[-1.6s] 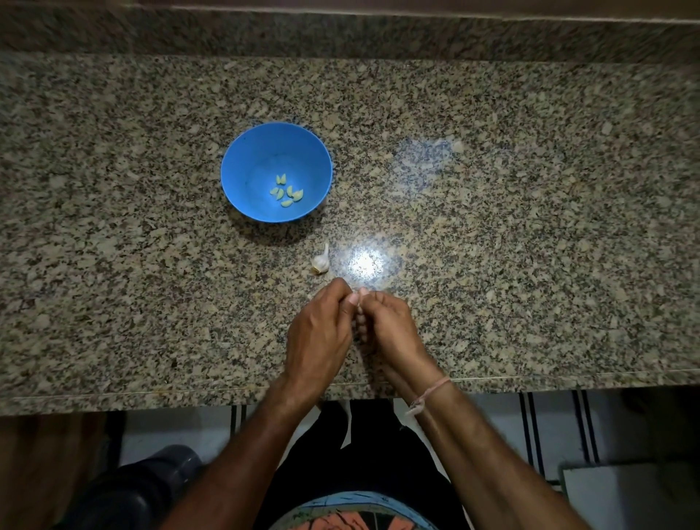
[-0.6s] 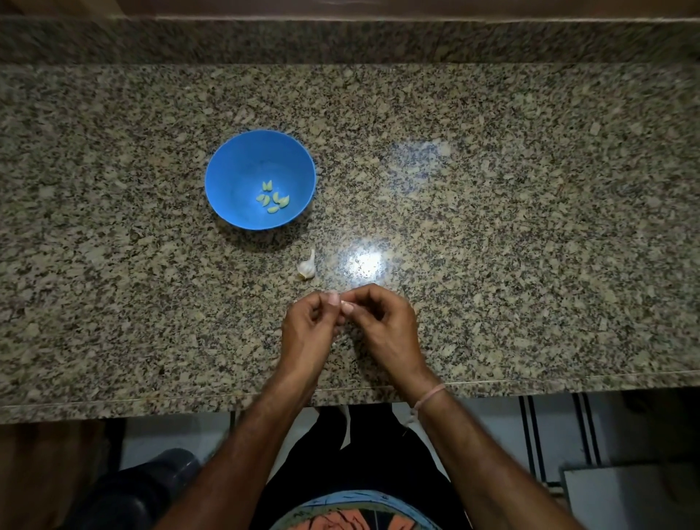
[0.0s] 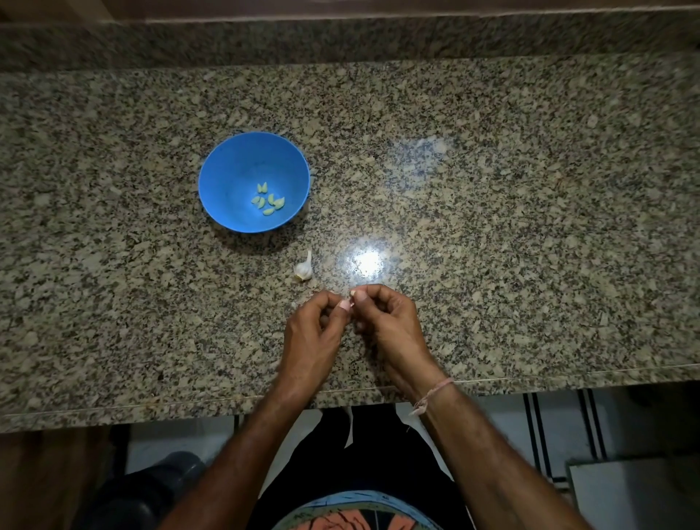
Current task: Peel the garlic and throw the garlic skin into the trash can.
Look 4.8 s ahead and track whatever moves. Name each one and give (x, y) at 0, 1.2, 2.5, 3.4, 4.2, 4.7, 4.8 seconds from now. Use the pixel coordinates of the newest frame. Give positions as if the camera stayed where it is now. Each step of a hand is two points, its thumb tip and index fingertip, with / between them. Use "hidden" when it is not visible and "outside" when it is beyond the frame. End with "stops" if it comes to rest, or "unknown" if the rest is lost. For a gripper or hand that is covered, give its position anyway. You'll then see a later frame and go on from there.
small garlic clove: (350, 302) hidden (270, 307) (270, 307) hidden hidden hidden
bits of papery garlic skin: (353, 298) (359, 311) hidden hidden outside outside outside
left hand: (344, 300)/(347, 312) (280, 321)/(271, 304) (293, 343)/(299, 349) (289, 351)/(291, 357) outside outside outside
right hand: (355, 295)/(351, 295) (358, 321)/(362, 295) (331, 321)/(319, 305) (309, 320)/(305, 315) outside outside outside

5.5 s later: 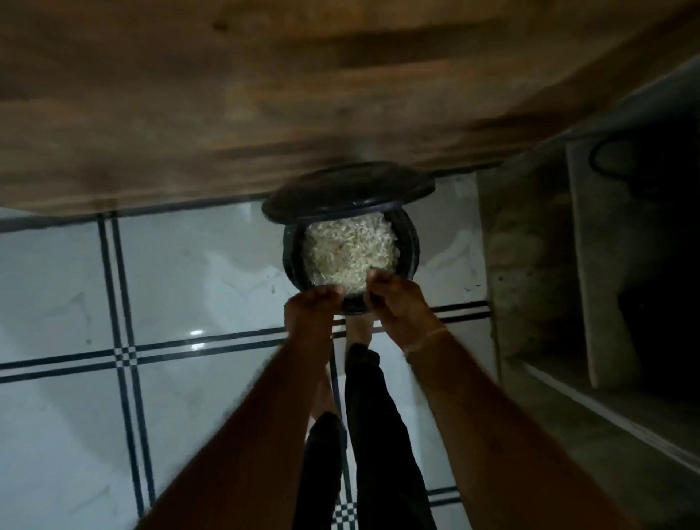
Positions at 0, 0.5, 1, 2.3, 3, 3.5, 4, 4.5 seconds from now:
bits of papery garlic skin: (372, 274) (364, 256) hidden hidden hidden hidden hidden hidden
left hand: (343, 293)/(340, 292) (353, 267)/(348, 268) (342, 256)/(350, 257) unknown
right hand: (367, 282)/(368, 277) (360, 261)/(361, 259) (360, 246)/(363, 229) unknown

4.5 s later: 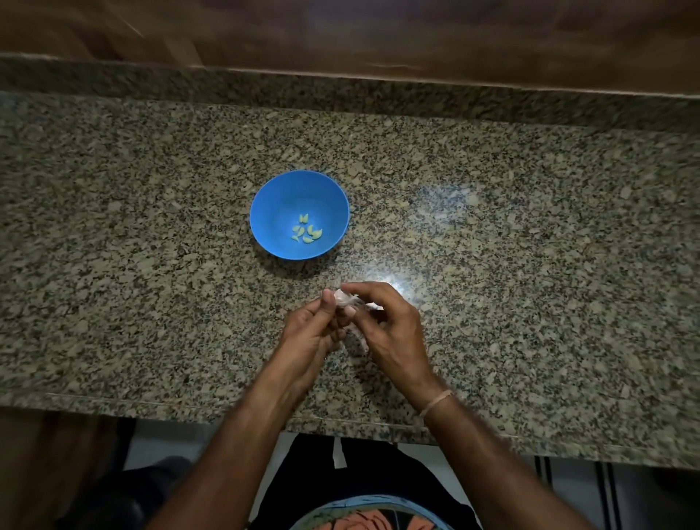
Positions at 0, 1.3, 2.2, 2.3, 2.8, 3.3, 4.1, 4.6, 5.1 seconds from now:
white garlic bulb with stem: (343, 298) (354, 310) (350, 317) (351, 319) (349, 319) (344, 326) (338, 332) (329, 336) (321, 339)
left hand: (333, 293)/(352, 300) (348, 305)/(356, 298) (345, 315)/(351, 310) (345, 317)/(352, 310) (342, 315)/(351, 308) (339, 321)/(346, 316) (330, 322)/(336, 316) (322, 326)/(329, 324) (317, 328)/(323, 324)
right hand: (350, 305)/(348, 284) (354, 317)/(363, 308) (349, 319)/(355, 321) (351, 321)/(356, 321) (349, 320)/(354, 320) (343, 324)/(348, 324) (335, 328)/(340, 327) (334, 331)/(335, 334) (322, 334)/(324, 336)

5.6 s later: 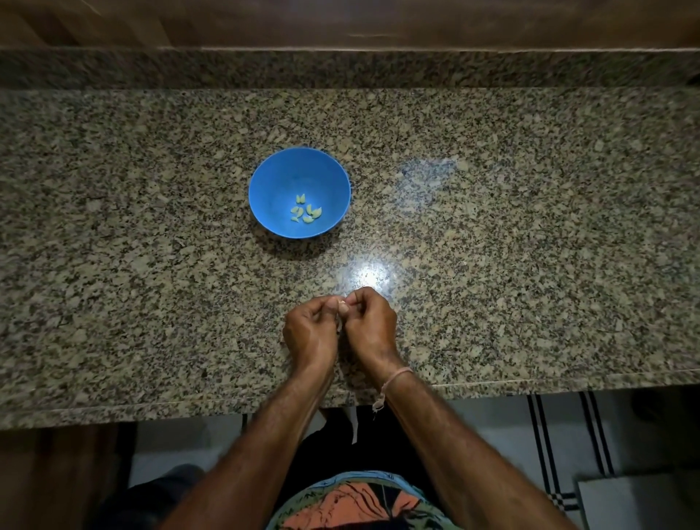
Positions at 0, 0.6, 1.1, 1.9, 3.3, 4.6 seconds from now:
white garlic bulb with stem: (340, 307) (347, 291) (353, 277) stops
plump garlic clove: hidden (371, 294) (377, 312) (373, 309) (369, 307) (372, 296)
left hand: (330, 299)/(337, 296) (342, 274)/(343, 272) (356, 321)/(340, 306) (369, 316)/(369, 312) (363, 303)/(366, 307) (367, 296)/(368, 310)
right hand: (345, 301)/(346, 303) (374, 292)/(375, 294) (375, 308)/(384, 318) (379, 313)/(377, 309) (374, 311)/(371, 303) (372, 288)/(384, 308)

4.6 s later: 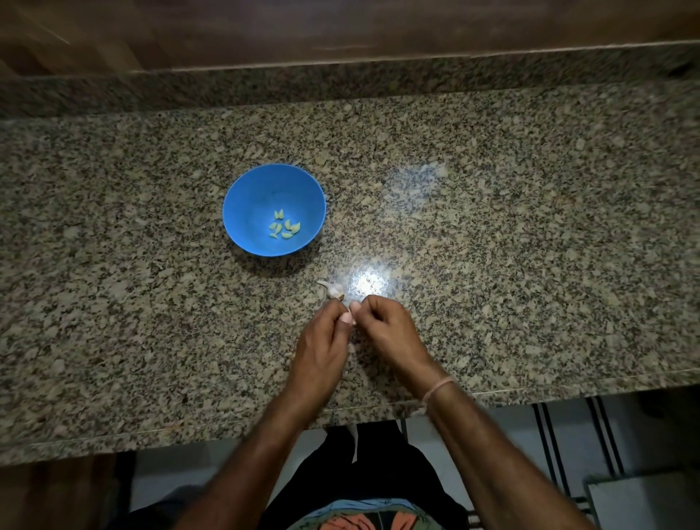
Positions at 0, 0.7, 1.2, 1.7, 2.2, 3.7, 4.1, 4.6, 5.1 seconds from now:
plump garlic clove: (351, 311) (346, 319) (358, 311) (364, 312) (360, 312) (365, 308) (372, 305) (367, 310) (366, 311)
left hand: (346, 311)/(347, 326) (340, 315)/(340, 328) (353, 308)/(354, 311) (354, 306)/(366, 323) (346, 309)/(352, 314) (352, 305)/(372, 311) (366, 303)/(364, 303) (364, 311)/(360, 309) (361, 312)/(360, 311)
right hand: (351, 303)/(364, 323) (349, 309)/(354, 336) (360, 301)/(365, 325) (367, 298)/(377, 322) (371, 298)/(375, 323) (373, 307)/(369, 312) (378, 304)/(377, 304) (376, 312)/(374, 308) (375, 311)/(366, 300)

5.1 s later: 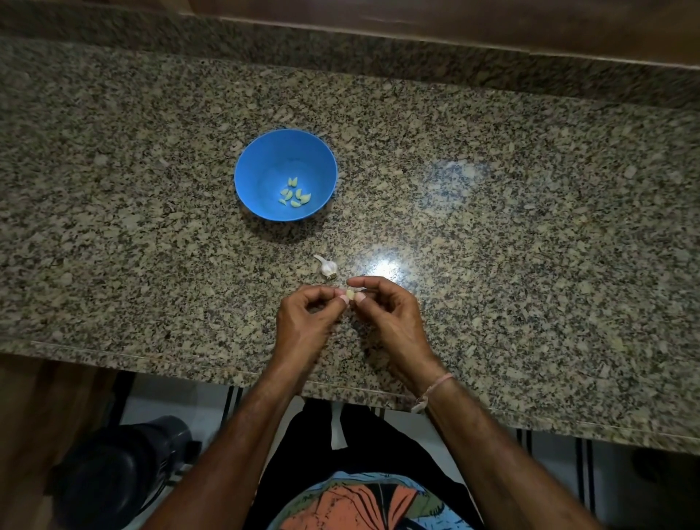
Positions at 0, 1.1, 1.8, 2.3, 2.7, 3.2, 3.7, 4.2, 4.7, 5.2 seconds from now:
plump garlic clove: (350, 294) (351, 298) (349, 300) (352, 308) (353, 307) (352, 304) (348, 309) (351, 306) (347, 303) (333, 298)
strip of papery garlic skin: hidden hidden hidden hidden hidden hidden hidden (342, 301) (351, 302) (362, 296)
left hand: (345, 294)/(345, 293) (345, 296)/(351, 300) (343, 298)/(340, 293) (346, 306)/(341, 300) (345, 305)/(343, 309) (345, 304)/(343, 300) (344, 311)/(337, 310) (339, 304)/(337, 309) (347, 302)/(342, 308) (327, 299)/(332, 295)
right hand: (358, 296)/(352, 283) (352, 301)/(351, 291) (356, 306)/(355, 298) (357, 309)/(357, 303) (360, 308)/(357, 302) (361, 305)/(360, 300) (355, 309)/(355, 303) (359, 308)/(352, 300) (356, 308)/(349, 301) (372, 307)/(370, 300)

